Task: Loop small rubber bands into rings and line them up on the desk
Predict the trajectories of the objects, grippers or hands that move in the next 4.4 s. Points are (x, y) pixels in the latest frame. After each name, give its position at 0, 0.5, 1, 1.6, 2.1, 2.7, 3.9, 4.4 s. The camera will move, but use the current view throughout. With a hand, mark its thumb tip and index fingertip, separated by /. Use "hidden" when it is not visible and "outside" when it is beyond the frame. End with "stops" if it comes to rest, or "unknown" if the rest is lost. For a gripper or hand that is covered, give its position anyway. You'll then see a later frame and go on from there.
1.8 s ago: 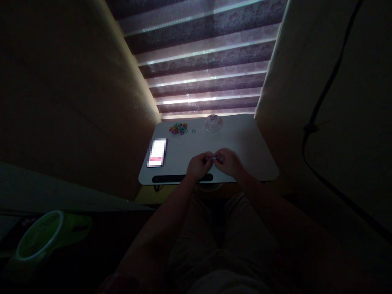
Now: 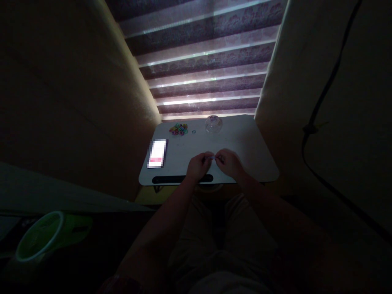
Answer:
small purple rubber band: (214, 158) (214, 157) (214, 157) (214, 158) (213, 158) (213, 158) hidden (212, 145)
left hand: (210, 159)/(213, 156) (211, 160)/(211, 157) (211, 160)/(212, 158) (211, 161)/(210, 161) (211, 161)/(210, 162) (211, 160)/(211, 159) (212, 146)/(211, 146) (214, 148)/(213, 142)
right hand: (217, 159)/(217, 160) (218, 159)/(217, 160) (217, 159)/(216, 159) (217, 159)/(217, 160) (217, 159)/(216, 160) (215, 160)/(216, 162) (240, 152)/(239, 152) (240, 152)/(240, 153)

